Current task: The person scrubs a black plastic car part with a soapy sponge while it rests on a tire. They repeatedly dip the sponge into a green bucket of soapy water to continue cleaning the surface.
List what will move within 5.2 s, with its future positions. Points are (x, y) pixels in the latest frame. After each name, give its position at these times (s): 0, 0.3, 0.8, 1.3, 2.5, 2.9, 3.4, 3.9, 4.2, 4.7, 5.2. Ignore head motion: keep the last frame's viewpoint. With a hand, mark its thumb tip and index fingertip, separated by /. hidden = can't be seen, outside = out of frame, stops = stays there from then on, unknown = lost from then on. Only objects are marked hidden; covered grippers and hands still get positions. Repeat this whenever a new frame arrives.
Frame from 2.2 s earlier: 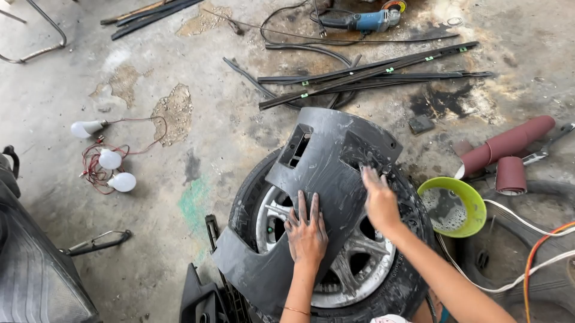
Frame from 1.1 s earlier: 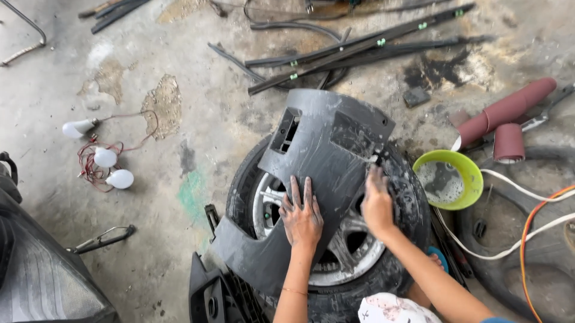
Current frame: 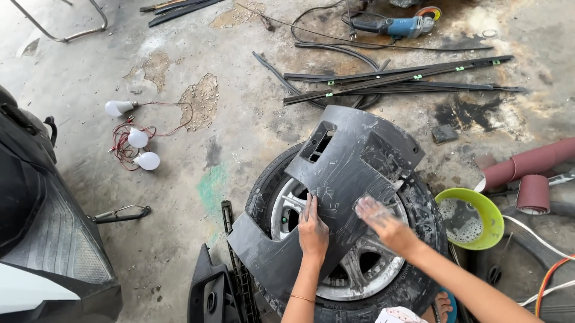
small grey scrubbing sponge pad: (367, 205) (341, 212) (367, 213) (473, 218) (354, 186) (358, 168) (333, 211) (364, 164) (365, 164) (343, 214) (378, 192)
left hand: (314, 214)/(314, 196) (315, 216)/(315, 196) (345, 207)/(333, 188) (407, 197)/(393, 171) (314, 214)/(307, 208) (310, 212)/(310, 212) (311, 213)/(309, 210) (304, 216)/(306, 230) (304, 215)/(305, 231) (308, 209)/(309, 221) (326, 196)/(317, 208)
right hand: (378, 220)/(358, 211) (349, 226)/(331, 219) (382, 230)/(361, 214) (483, 224)/(483, 219) (363, 198)/(346, 181) (360, 184)/(349, 164) (355, 225)/(323, 209) (361, 180)/(361, 157) (360, 178)/(360, 159) (345, 229)/(330, 212) (376, 207)/(370, 187)

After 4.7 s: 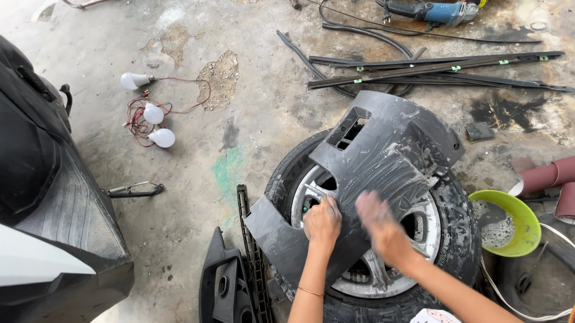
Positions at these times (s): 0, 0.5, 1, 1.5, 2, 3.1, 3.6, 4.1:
small grey scrubbing sponge pad: (370, 206) (410, 185) (386, 221) (417, 193) (457, 190) (410, 206) (409, 204) (413, 199)
left hand: (330, 197)/(329, 210) (350, 186)/(339, 197) (344, 184)/(337, 196) (346, 183)/(339, 196) (347, 184)/(339, 198) (343, 185)/(336, 199) (344, 184)/(337, 197) (347, 199)/(333, 187)
right hand: (371, 222)/(357, 203) (405, 202)/(402, 180) (399, 241)/(382, 214) (401, 205)/(413, 183) (455, 195)/(465, 178) (409, 234)/(408, 205) (408, 227)/(402, 201) (411, 221)/(404, 203)

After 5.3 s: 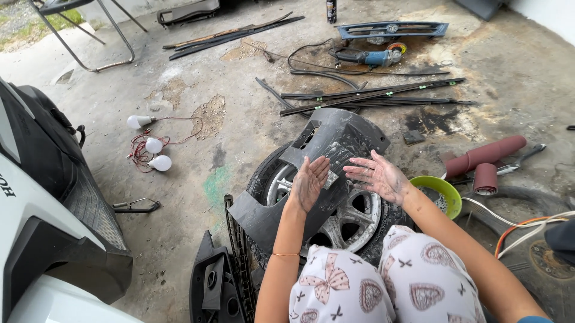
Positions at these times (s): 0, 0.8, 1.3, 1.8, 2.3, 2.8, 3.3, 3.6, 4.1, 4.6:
small grey scrubbing sponge pad: (330, 179) (330, 179) (330, 179) (325, 165) (335, 144) (311, 183) (349, 151) (349, 160) (352, 171) (365, 168)
left hand: (305, 157)/(323, 157) (295, 112)/(309, 122) (312, 137)/(309, 126) (307, 153)/(299, 153) (300, 166)/(297, 155) (304, 188)/(302, 197) (302, 186)/(299, 198) (312, 181)/(305, 193) (315, 177)/(303, 187) (314, 177)/(303, 187)
right hand: (373, 149)/(350, 160) (351, 136)/(348, 136) (331, 180)/(321, 159) (342, 176)/(316, 165) (328, 150)/(325, 138) (309, 193)/(300, 183) (343, 156)/(341, 143) (333, 169)/(331, 155) (341, 181)/(348, 164) (356, 169)/(366, 159)

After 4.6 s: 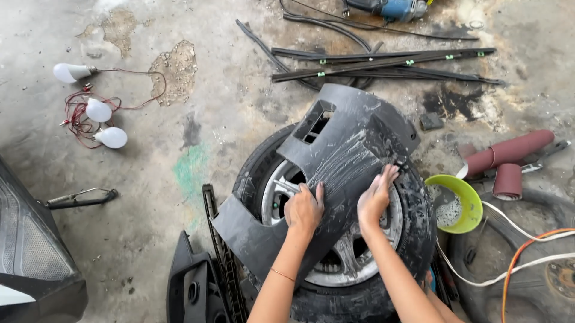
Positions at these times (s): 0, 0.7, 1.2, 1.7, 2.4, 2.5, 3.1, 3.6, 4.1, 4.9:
small grey scrubbing sponge pad: (389, 177) (387, 178) (393, 176) (402, 170) (418, 188) (443, 201) (429, 199) (421, 202) (414, 171) (351, 189)
left hand: (323, 187)/(307, 196) (324, 188)/(308, 197) (318, 187)/(304, 195) (316, 189)/(308, 199) (316, 186)/(301, 177) (337, 187)/(322, 174) (442, 207)/(417, 189) (417, 213)/(398, 192) (345, 192)/(327, 180) (308, 188)/(303, 203)
right hand: (378, 177)/(390, 165) (378, 182)/(388, 168) (385, 178)/(402, 167) (394, 171)/(407, 161) (424, 188)/(419, 183) (453, 194)/(451, 194) (425, 198)/(425, 198) (424, 196)/(424, 198) (419, 162)/(423, 166) (339, 198)/(336, 180)

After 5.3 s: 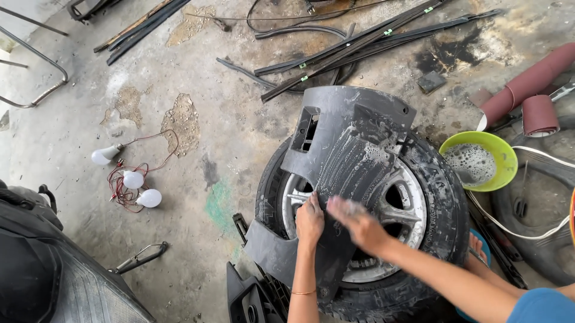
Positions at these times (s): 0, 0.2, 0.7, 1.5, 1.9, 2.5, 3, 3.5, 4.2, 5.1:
small grey scrubbing sponge pad: (345, 208) (366, 151) (342, 207) (341, 208) (356, 168) (331, 208) (360, 149) (360, 168) (362, 146) (339, 202)
left hand: (314, 196)/(318, 203) (312, 196)/(316, 197) (314, 194)/(315, 202) (314, 192)/(316, 208) (318, 193)/(319, 200) (302, 199)/(311, 198) (304, 201)/(313, 199) (305, 197)/(314, 207) (317, 195)/(314, 202) (308, 189)/(313, 195)
right hand: (343, 213)/(328, 202) (357, 158)/(348, 143) (339, 219)/(324, 205) (337, 222)/(324, 207) (352, 178)/(342, 162) (334, 214)/(315, 209) (352, 160)/(343, 143) (343, 187)/(334, 164) (352, 172)/(363, 162) (355, 216)/(327, 195)

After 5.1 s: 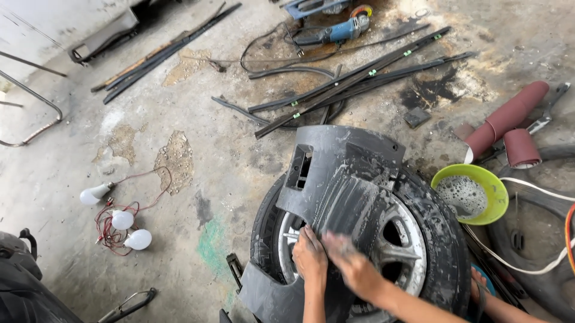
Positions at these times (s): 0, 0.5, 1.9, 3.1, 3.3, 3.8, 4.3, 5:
small grey scrubbing sponge pad: (340, 244) (374, 212) (392, 186) (372, 228) (377, 181) (356, 185) (327, 239) (306, 241)
left hand: (307, 229)/(312, 234) (331, 229)/(321, 205) (358, 215)/(360, 191) (358, 211)/(355, 187) (350, 211)/(351, 190) (314, 220)/(315, 193) (290, 237)/(283, 214) (278, 273)/(274, 245)
right hand: (357, 258)/(327, 237) (374, 228)/(368, 204) (389, 202)/(397, 182) (375, 256)/(369, 225) (378, 203)/(374, 178) (360, 206)/(347, 182) (350, 246)/(313, 241) (318, 241)/(291, 245)

